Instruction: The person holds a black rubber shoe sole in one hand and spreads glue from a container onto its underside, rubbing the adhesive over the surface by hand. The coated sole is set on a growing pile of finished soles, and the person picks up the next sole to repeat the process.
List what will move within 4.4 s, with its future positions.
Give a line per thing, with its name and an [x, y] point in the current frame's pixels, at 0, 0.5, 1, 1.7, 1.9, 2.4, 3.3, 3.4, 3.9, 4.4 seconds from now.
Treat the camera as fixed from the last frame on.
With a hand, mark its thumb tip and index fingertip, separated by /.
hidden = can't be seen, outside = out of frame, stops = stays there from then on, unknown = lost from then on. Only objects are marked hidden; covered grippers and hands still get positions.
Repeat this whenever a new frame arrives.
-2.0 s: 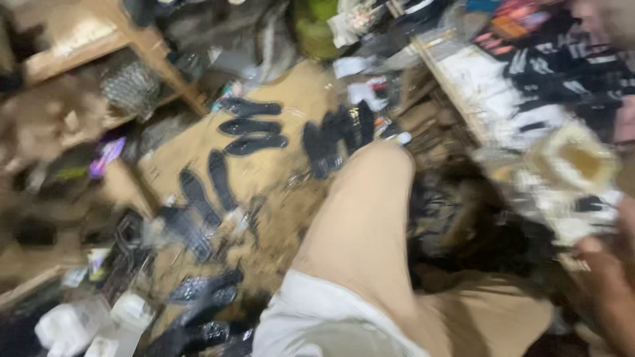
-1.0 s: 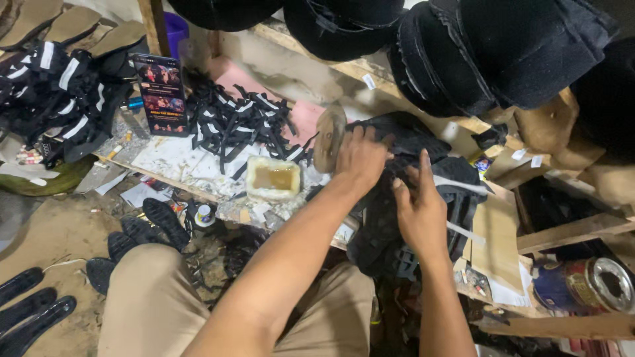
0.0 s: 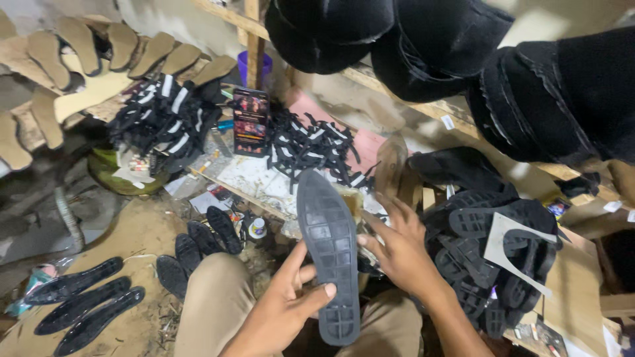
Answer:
black rubber shoe sole: [330, 256] [314, 262] [311, 254] [323, 226] [322, 223] [308, 206] [316, 233] [313, 252] [297, 268] [316, 274]
left hand: [332, 290]/[319, 229] [309, 309]/[307, 248] [306, 258]/[309, 231] [319, 220]/[321, 203] [319, 223]/[319, 201] [319, 218]/[279, 189] [320, 216]/[300, 174] [315, 210]/[296, 180] [299, 264]/[295, 225] [318, 280]/[324, 240]
right hand: [362, 241]/[361, 214] [346, 224]/[345, 212] [360, 219]/[358, 215] [356, 251]/[337, 232] [365, 258]/[349, 234] [372, 254]/[350, 233] [338, 256]/[378, 204] [327, 270]/[359, 215] [346, 218]/[348, 203] [363, 251]/[323, 236]

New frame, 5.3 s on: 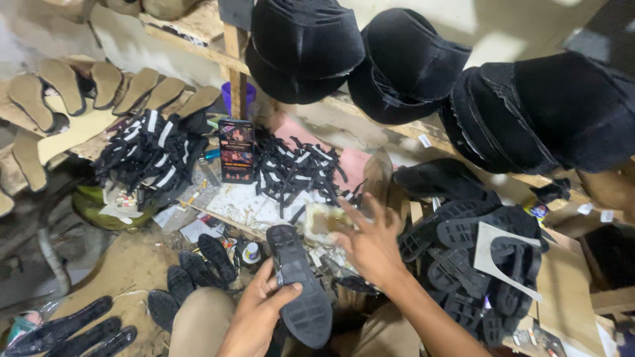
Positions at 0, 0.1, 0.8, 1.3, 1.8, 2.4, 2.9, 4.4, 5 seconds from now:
black rubber shoe sole: [298, 285] [294, 284] [304, 278] [311, 269] [291, 241] [271, 212] [298, 266] [302, 260] [292, 275]
left hand: [298, 285]/[294, 254] [297, 287]/[288, 252] [301, 274]/[302, 244] [318, 281]/[314, 239] [307, 255]/[288, 217] [278, 243]/[265, 195] [306, 232]/[306, 207] [297, 256]/[294, 225] [293, 276]/[276, 245]
right hand: [335, 240]/[331, 225] [342, 241]/[343, 230] [344, 267]/[321, 270] [356, 261]/[324, 242] [350, 279]/[328, 256] [334, 266]/[330, 234] [349, 243]/[344, 223] [347, 273]/[318, 254] [328, 241]/[334, 221]

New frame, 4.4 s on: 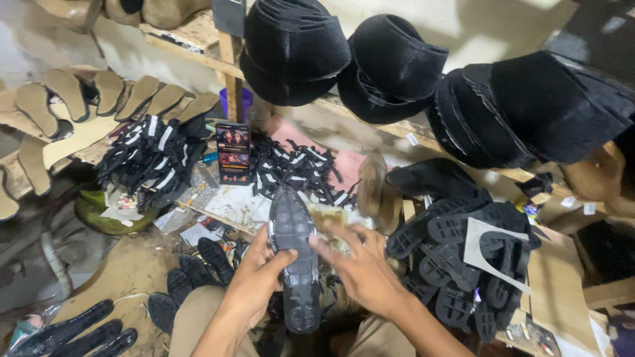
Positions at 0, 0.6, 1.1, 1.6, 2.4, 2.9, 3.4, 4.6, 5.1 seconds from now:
black rubber shoe sole: [297, 256] [288, 272] [306, 284] [303, 289] [279, 268] [291, 271] [292, 278] [21, 355] outside
left hand: [292, 252]/[289, 223] [288, 273]/[272, 244] [306, 298]/[298, 240] [302, 298]/[294, 240] [240, 253]/[278, 234] [254, 253]/[293, 238] [259, 245]/[298, 229] outside/[1, 339] outside
right hand: [341, 269]/[311, 250] [323, 239]/[329, 219] [354, 262]/[306, 251] [351, 265]/[308, 257] [321, 240]/[323, 216] [335, 279]/[301, 259] [333, 264]/[291, 252] [375, 255]/[368, 224] [374, 262]/[372, 232]

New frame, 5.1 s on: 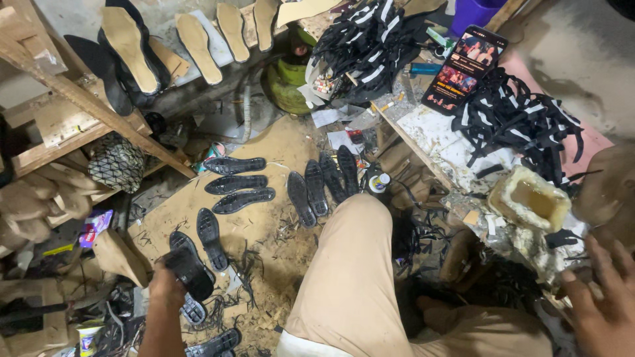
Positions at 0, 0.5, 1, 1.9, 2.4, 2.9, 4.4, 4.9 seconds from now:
black rubber shoe sole: hidden hidden outside [596, 302] [535, 258] [487, 241] [539, 179] [585, 201]
left hand: [161, 244]/[177, 237] [228, 186]/[213, 174] outside [545, 349]/[582, 292] [499, 304]/[524, 258] [479, 243]/[488, 222] [551, 216]/[504, 175] [539, 209]/[535, 144]
right hand: [566, 275]/[589, 242] [534, 275]/[559, 244] [530, 269]/[561, 240] outside [535, 241]/[540, 209] [550, 226]/[545, 221] [561, 288]/[562, 259] [592, 278]/outside

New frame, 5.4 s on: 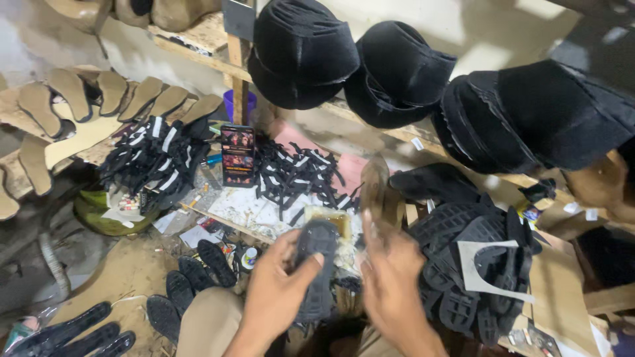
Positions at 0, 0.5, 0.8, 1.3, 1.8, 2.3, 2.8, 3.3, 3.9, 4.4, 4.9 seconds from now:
black rubber shoe sole: [316, 268] [294, 289] [295, 288] [307, 291] [296, 276] [311, 281] [305, 277] [311, 270] [302, 246] [282, 232] [285, 241]
left hand: [320, 253]/[314, 228] [294, 290]/[290, 263] [293, 291]/[286, 256] [306, 293]/[306, 256] [298, 284]/[295, 260] [306, 289]/[307, 252] [302, 271]/[302, 243] [315, 278]/[315, 242] [309, 258]/[297, 224] [297, 244]/[276, 204] [288, 228]/[274, 198]
right hand: [357, 267]/[361, 221] [325, 248]/[329, 222] [340, 254]/[328, 238] [355, 263]/[321, 250] [334, 247]/[334, 223] [340, 268]/[324, 242] [349, 270]/[327, 262] [358, 265]/[328, 244] [350, 282]/[331, 258] [344, 295]/[316, 272] [341, 244]/[345, 236]

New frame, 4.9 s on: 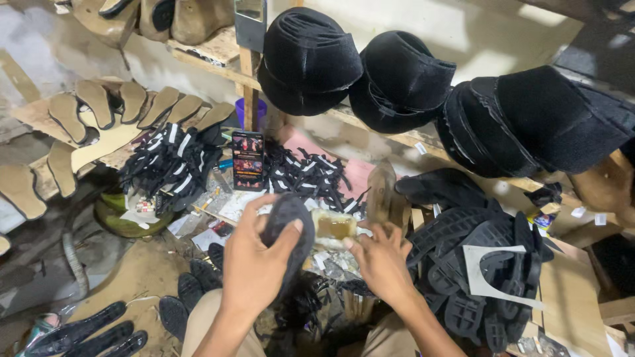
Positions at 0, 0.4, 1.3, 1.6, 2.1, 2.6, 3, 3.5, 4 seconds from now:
black rubber shoe sole: [291, 241] [322, 276] [310, 274] [304, 272] [285, 269] [296, 276] [323, 290] [323, 292] [322, 280]
left hand: [294, 228]/[281, 199] [327, 256]/[333, 237] [314, 270]/[313, 239] [304, 266]/[304, 234] [287, 261]/[278, 240] [301, 280]/[294, 241] [322, 298]/[317, 241] [314, 284]/[315, 246] [303, 262]/[318, 234]
right hand: [347, 247]/[351, 238] [365, 258]/[337, 242] [358, 261]/[336, 229] [361, 280]/[325, 271] [349, 279]/[321, 267] [339, 253]/[329, 241] [367, 258]/[317, 247] [364, 261]/[322, 238] [378, 264]/[326, 258]

